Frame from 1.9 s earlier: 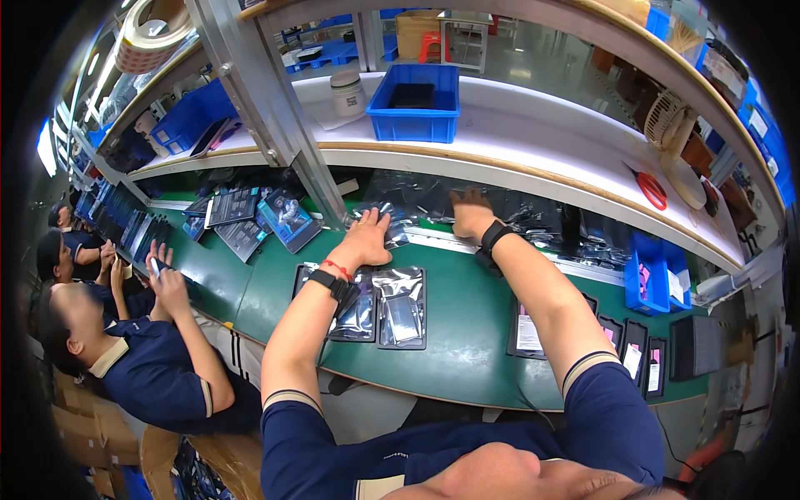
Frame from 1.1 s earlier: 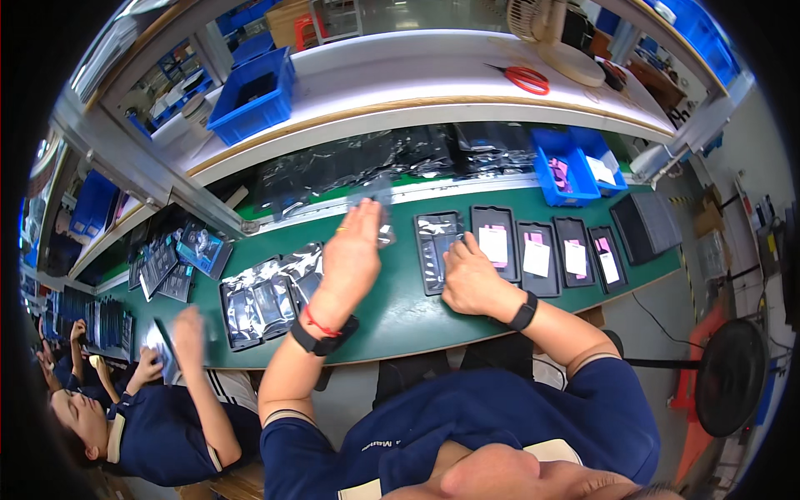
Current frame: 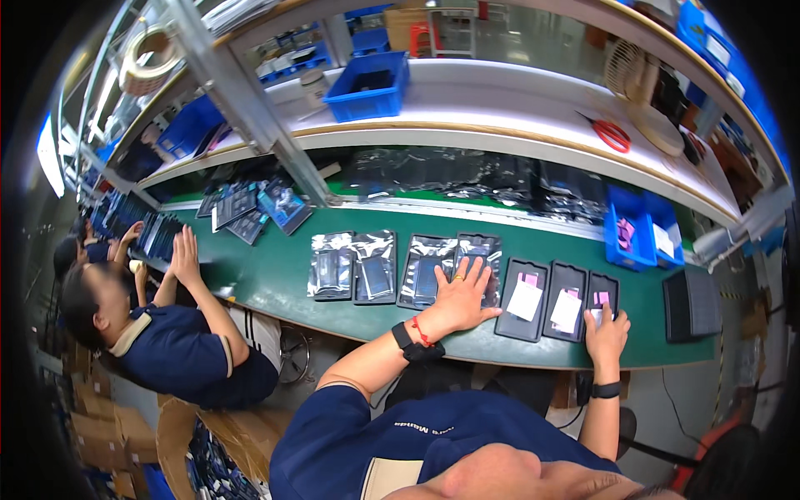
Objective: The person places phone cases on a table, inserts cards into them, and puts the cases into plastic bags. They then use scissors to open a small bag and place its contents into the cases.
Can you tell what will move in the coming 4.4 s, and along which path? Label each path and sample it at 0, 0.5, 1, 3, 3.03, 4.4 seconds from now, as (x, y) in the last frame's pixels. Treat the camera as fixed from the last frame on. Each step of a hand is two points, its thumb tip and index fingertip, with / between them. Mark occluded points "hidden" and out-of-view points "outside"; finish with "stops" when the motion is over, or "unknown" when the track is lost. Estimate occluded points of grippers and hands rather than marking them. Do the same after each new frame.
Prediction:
silver anti-static pouch: (428, 270) (370, 258) stops
silver anti-static pouch: (478, 264) (413, 258) stops
silver anti-static pouch: hidden (374, 176) (391, 180) (454, 295) stops
silver anti-static pouch: hidden hidden hidden (504, 292) (502, 292) (381, 267)
silver anti-static pouch: hidden hidden hidden (442, 205) (446, 211) (415, 249)
black plastic case tray: (426, 274) (369, 261) stops
black plastic case tray: (478, 267) (412, 260) stops
black plastic case tray: (524, 300) (473, 296) (451, 290) stops
black plastic case tray: (565, 301) (522, 297) (505, 292) (505, 299) (502, 298) (380, 270)
black plastic case tray: (602, 306) (558, 295) (541, 290) (541, 290) (541, 290) (430, 262)
left hand: (499, 311)/(486, 267) (380, 206)/(386, 173) (383, 203)/(394, 183) (520, 335)/(518, 299) (519, 332)/(517, 296) (451, 319)/(459, 295)
right hand: (589, 316)/(608, 305) (548, 311)/(575, 296) (542, 269)/(558, 242) (453, 210)/(447, 204) (465, 218)/(455, 209) (515, 341)/(543, 313)

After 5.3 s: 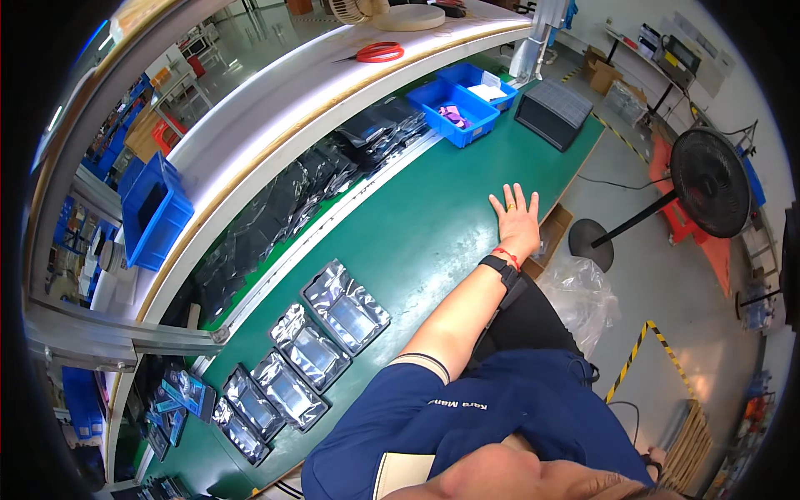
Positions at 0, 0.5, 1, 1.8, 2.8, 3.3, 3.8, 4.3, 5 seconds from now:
small open cardboard box: hidden (574, 471) (574, 477) (576, 430) (591, 394) stops
left hand: (529, 231)/(535, 193) (511, 232)/(523, 190) (471, 192)/(487, 160) (447, 165)/(460, 140) (440, 209)/(468, 168) (450, 215)/(477, 174) (454, 215)/(479, 175) (457, 217)/(481, 178) (472, 230)/(490, 187)
right hand: (635, 443)/(635, 443) (579, 453)/(572, 460) (544, 457)/(543, 463) (534, 391)/(531, 391) (557, 337)/(556, 338) (536, 349)/(534, 348) (533, 372)/(530, 371) (536, 374)/(532, 371) (582, 374)/(576, 372)

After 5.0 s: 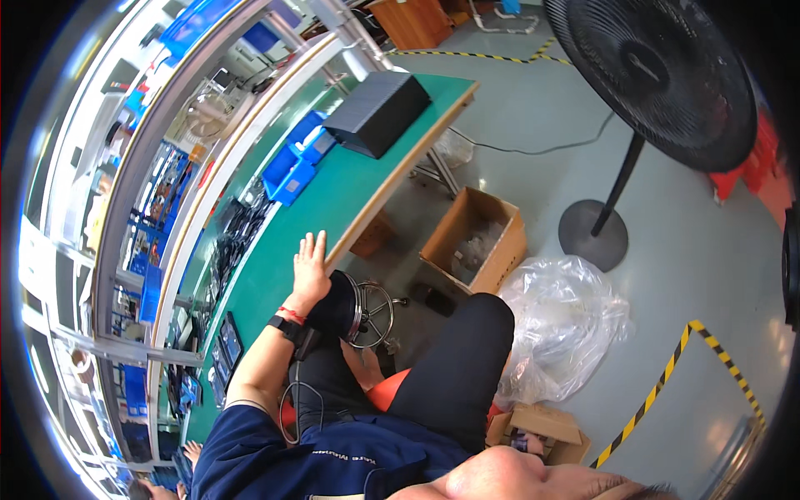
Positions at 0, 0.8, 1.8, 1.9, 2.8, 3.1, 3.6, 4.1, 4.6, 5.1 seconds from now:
red-handled scissors: hidden (181, 194) (224, 164) (221, 166) (241, 313) (247, 310) (252, 309) (254, 301) (258, 295) (256, 239)
small clear bag of pink and blue parts: hidden (415, 265) (301, 264) (300, 264) (300, 268) (305, 268) (307, 269) (317, 270) (319, 268) (327, 260)
left hand: (319, 274)/(321, 232) (273, 326)/(303, 281) (248, 292)/(224, 285) (253, 291)/(231, 286) (252, 294)/(229, 286) (253, 295)/(232, 286) (254, 297)/(232, 287) (256, 296)/(238, 285) (261, 297)/(242, 285) (268, 295)/(251, 283)
right hand: (554, 412)/(554, 406) (295, 310)/(299, 282) (232, 152)/(233, 148) (228, 152)/(229, 149) (258, 315)/(264, 297) (258, 312)/(268, 294) (259, 312)/(271, 294) (258, 303)/(266, 287) (254, 300)/(271, 287) (240, 234)/(252, 251)

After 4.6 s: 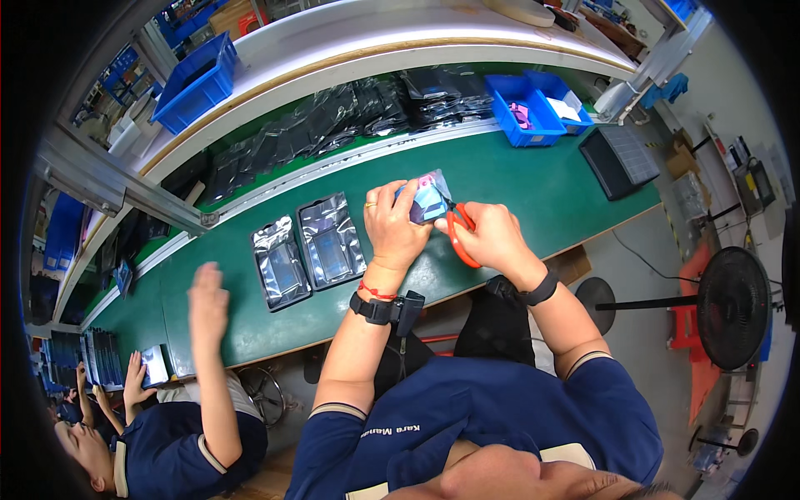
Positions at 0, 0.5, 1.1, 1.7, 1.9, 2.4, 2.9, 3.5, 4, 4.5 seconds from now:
red-handled scissors: (458, 222) (526, 176) (498, 34) stops
small clear bag of pink and blue parts: (430, 197) (445, 197) (412, 182) (429, 186) (430, 191) (439, 188) (438, 196) (424, 239) (434, 237) (440, 233)
left hand: (427, 214)/(418, 183) (433, 217)/(426, 188) (430, 202)/(403, 174) (438, 198)/(413, 171) (439, 202)/(417, 172) (433, 201)/(414, 172) (432, 219)/(414, 179) (418, 256)/(399, 238) (389, 223)/(382, 204) (407, 224)/(407, 201)
right hand: (443, 222)/(472, 223) (523, 155)/(512, 182) (470, 58)/(478, 54) (453, 170)/(460, 167) (455, 187)/(462, 189) (469, 189)/(468, 189) (459, 210)/(457, 204) (461, 240)/(453, 232) (461, 252)/(454, 224) (481, 247)/(463, 224)

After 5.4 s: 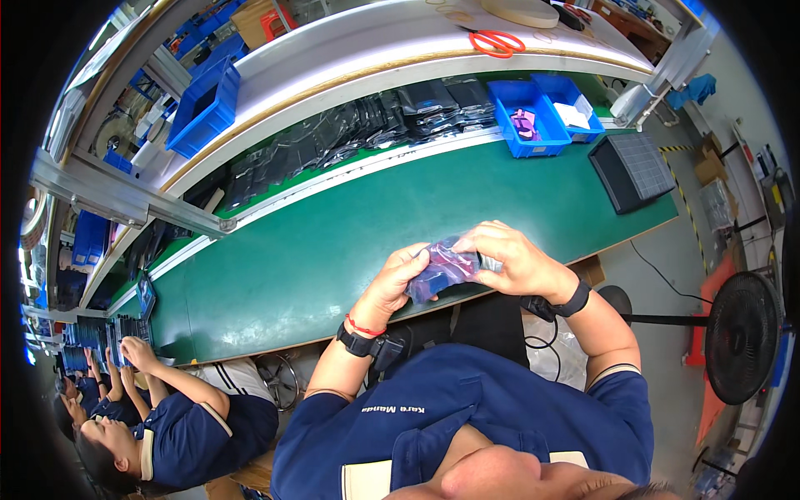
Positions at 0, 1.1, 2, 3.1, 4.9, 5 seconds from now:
small clear bag of pink and blue parts: (442, 267) (441, 276) (454, 245) (469, 236) (450, 196) (447, 195)
bunch of pink and dark adhesive strips: hidden hidden hidden hidden (553, 108) (535, 109)
left hand: (425, 250)/(446, 249) (430, 282)/(450, 267) (470, 221)/(462, 238) (477, 203)/(474, 237) (412, 186)/(449, 184) (412, 196)/(448, 183)
right hand: (477, 276)/(462, 252) (480, 279)/(468, 260) (475, 268)/(467, 227) (499, 250)/(488, 211) (551, 119)/(554, 103) (544, 119)/(537, 103)

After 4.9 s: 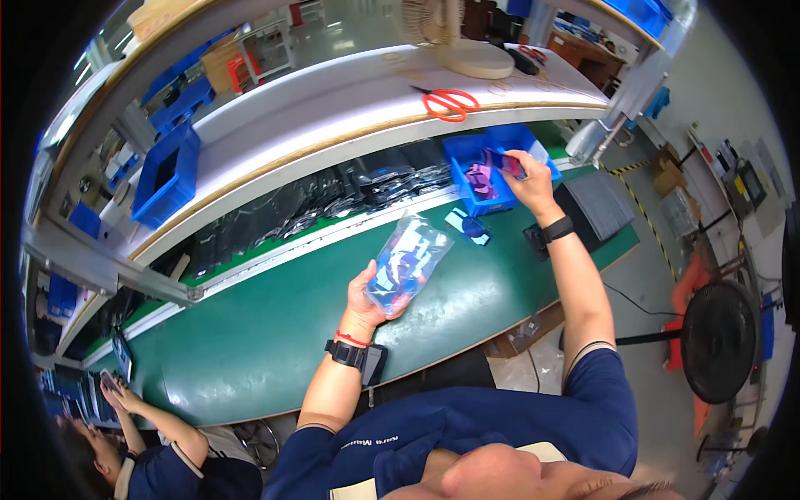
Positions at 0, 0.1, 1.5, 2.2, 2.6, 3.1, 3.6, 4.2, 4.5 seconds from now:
small clear bag of pink and blue parts: (408, 264) (405, 264) (405, 259) (410, 260) (412, 260) (424, 260) (427, 282) (429, 289) (441, 296)
bunch of pink and dark adhesive strips: (506, 164) (488, 165) (478, 180) stops
dark and light blue adhesive strips: (469, 226) (469, 226) (469, 226) (468, 233) (479, 324) hidden hidden hidden hidden
left hand: (370, 258)/(406, 251) (370, 269)/(406, 251) (411, 287)/(411, 248) (411, 291)/(413, 254) (420, 290)/(408, 243) (423, 292)/(407, 241) (432, 307)/(422, 252) (438, 312)/(425, 252) (442, 320)/(442, 272)
right hand: (505, 172)/(507, 156) (498, 172)/(490, 157) (503, 337)/(494, 332) (479, 261)/(485, 228) (505, 342)/(498, 334) (508, 177)/(519, 164) (457, 292)/(445, 283) (452, 300)/(449, 294) (468, 286)/(463, 280)

